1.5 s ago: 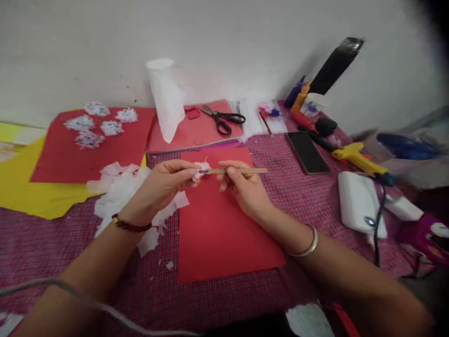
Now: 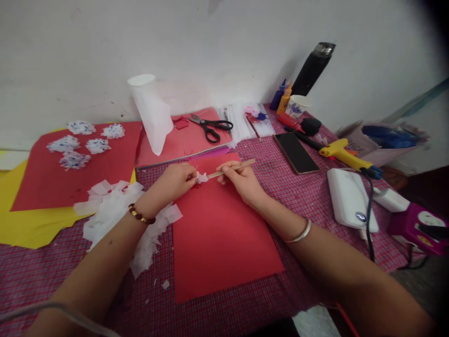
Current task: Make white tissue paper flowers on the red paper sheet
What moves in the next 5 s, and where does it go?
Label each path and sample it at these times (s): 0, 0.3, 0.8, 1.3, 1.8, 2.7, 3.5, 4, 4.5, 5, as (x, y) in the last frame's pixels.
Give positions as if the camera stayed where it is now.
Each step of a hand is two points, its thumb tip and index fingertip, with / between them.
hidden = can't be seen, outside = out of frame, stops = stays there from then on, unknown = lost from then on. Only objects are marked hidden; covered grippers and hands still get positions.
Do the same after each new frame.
wooden craft stick: (231, 169) (223, 174) (219, 179) (225, 176) (218, 177) (226, 177) (223, 185) (221, 186) (217, 191) (217, 188)
small white tissue square: (203, 178) (196, 185) hidden hidden hidden hidden hidden hidden hidden hidden
small white tissue square: hidden hidden hidden hidden hidden (173, 213) (172, 205) (173, 192) (180, 197) (178, 195)
left hand: (195, 178)/(195, 185) (195, 178)/(194, 183) (188, 168)/(188, 173) (186, 167)/(183, 171) (187, 166)/(182, 170) (171, 215)/(172, 210) (177, 203)/(176, 202) (169, 191)/(173, 192) (179, 195)/(180, 199) (171, 189)/(171, 197)
right hand: (221, 166)/(219, 172) (214, 174)/(209, 177) (208, 181)/(200, 182) (215, 174)/(210, 179) (209, 176)/(201, 179) (219, 173)/(213, 178) (214, 184)/(208, 187) (213, 186)/(207, 189) (209, 191)/(203, 193) (210, 188)/(205, 188)

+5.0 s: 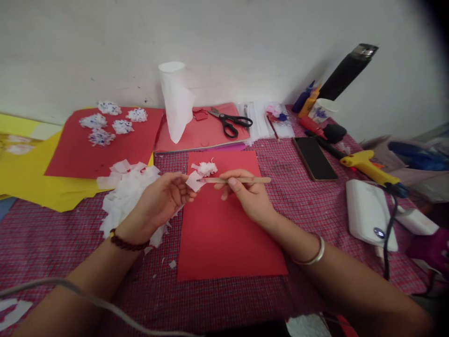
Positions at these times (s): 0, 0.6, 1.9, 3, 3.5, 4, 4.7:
wooden craft stick: (234, 180) (235, 184) (240, 170) (249, 168) (246, 169) (246, 169) (232, 182)
small white tissue square: (195, 182) (213, 196) (217, 173) hidden hidden hidden hidden
small white tissue square: hidden hidden hidden hidden (171, 184) (171, 183) (195, 185)
left hand: (189, 175)/(188, 182) (204, 206)/(215, 204) (215, 212)/(213, 213) (204, 203)/(205, 208) (173, 186)/(166, 187) (173, 187)/(171, 188) (195, 182)/(194, 188)
right hand: (228, 179)/(222, 178) (229, 175)/(222, 181) (229, 168)/(226, 172) (237, 164)/(233, 169) (235, 165)/(231, 171) (235, 165)/(231, 171) (222, 182)/(213, 181)

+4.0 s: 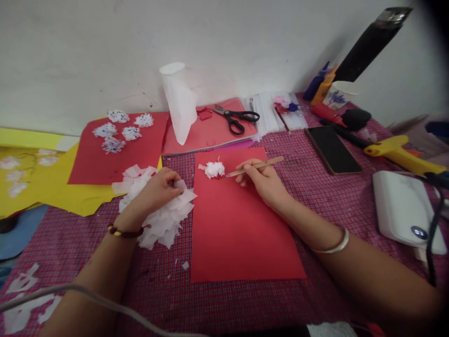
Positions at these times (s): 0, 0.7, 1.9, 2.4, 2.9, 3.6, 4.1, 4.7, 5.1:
wooden craft stick: (254, 167) (240, 182) (239, 178) (239, 179) (242, 183) (243, 178) (235, 182) (252, 172) (247, 174)
small white tissue square: (180, 185) (202, 186) (204, 185) (204, 188) (218, 196) (220, 176) hidden hidden hidden
left hand: (182, 189)/(180, 190) (202, 184)/(201, 189) (207, 187)/(202, 185) (207, 189)/(206, 182) (212, 205)/(222, 201) (221, 204)/(224, 207) (223, 224)/(224, 236) (205, 209)/(200, 210) (186, 193)/(183, 202)
right hand: (243, 164)/(239, 170) (229, 182)/(220, 182) (232, 178)/(225, 177) (231, 178)/(224, 178) (231, 178)/(226, 186) (231, 179)/(221, 178) (227, 181)/(216, 180) (236, 171)/(230, 181) (234, 173)/(227, 182)

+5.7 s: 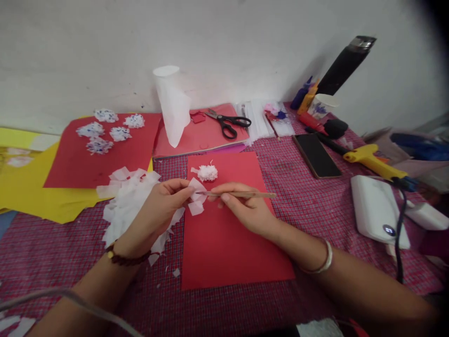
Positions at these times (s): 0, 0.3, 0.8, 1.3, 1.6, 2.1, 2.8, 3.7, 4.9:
wooden craft stick: (239, 194) (237, 193) (234, 197) (235, 186) (239, 185) (235, 185) (233, 186) (238, 178) (234, 191)
small white tissue square: (196, 188) (195, 192) (196, 198) (201, 193) (208, 198) (211, 203) (211, 182) hidden hidden
small white tissue square: (196, 208) (214, 216) stops
left hand: (199, 189)/(198, 192) (195, 189)/(196, 191) (199, 191)/(199, 200) (199, 192)/(200, 188) (203, 198)/(207, 197) (208, 204)/(212, 204) (208, 208)/(211, 213) (199, 206)/(205, 203) (200, 189)/(201, 194)
right hand: (221, 195)/(210, 194) (223, 193)/(213, 192) (219, 199)/(209, 199) (226, 184)/(222, 185) (226, 180)/(217, 189) (226, 181)/(222, 191) (221, 185)/(211, 184) (227, 174)/(224, 184) (219, 192)/(213, 192)

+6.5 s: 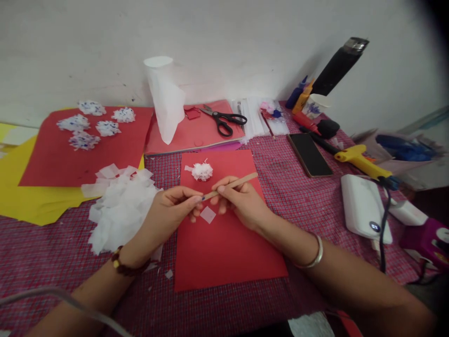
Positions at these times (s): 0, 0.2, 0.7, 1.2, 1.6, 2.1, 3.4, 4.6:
wooden craft stick: (230, 186) (232, 183) (220, 188) (218, 196) (219, 188) (234, 175) (232, 182) (229, 187)
small white tissue square: (202, 198) (201, 193) (200, 181) hidden hidden hidden hidden hidden
small white tissue square: (208, 214) (208, 214) (208, 214) (208, 214) (208, 214) (211, 218) (195, 193) (206, 205)
left hand: (201, 197)/(202, 203) (205, 209)/(214, 195) (211, 215)/(205, 217) (210, 217)/(206, 221) (203, 216)/(204, 218) (205, 222)/(210, 217) (192, 191)/(190, 192) (196, 216)/(211, 213)
right hand: (217, 186)/(214, 190) (216, 184)/(214, 186) (214, 189)/(201, 186) (212, 192)/(198, 186) (213, 187)/(201, 182) (225, 173)/(219, 178) (220, 184)/(212, 185) (218, 181)/(217, 199)

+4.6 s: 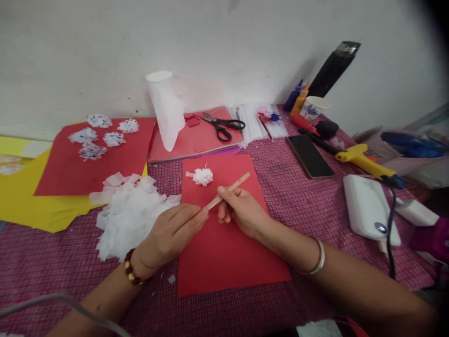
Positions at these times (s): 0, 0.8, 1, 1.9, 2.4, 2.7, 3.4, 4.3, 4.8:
wooden craft stick: (228, 191) (223, 193) (222, 193) (216, 208) (220, 201) (218, 203) (218, 199) (232, 188) (232, 188)
small white tissue square: (206, 210) (204, 187) (203, 187) (203, 188) (205, 188) (201, 186) (200, 185) hidden hidden
left hand: (197, 221)/(212, 218) (205, 215)/(210, 214) (206, 217)/(209, 217) (207, 222)/(209, 223) (204, 216)/(207, 214) (198, 206)/(199, 192) (199, 206)/(201, 193) (170, 199)/(174, 190) (173, 198)/(167, 202)
right hand: (217, 186)/(217, 204) (214, 194)/(205, 192) (214, 193)/(205, 192) (208, 204)/(202, 198) (214, 201)/(204, 197) (207, 199)/(200, 193) (208, 196)/(200, 189) (219, 185)/(211, 190) (219, 185)/(211, 190)

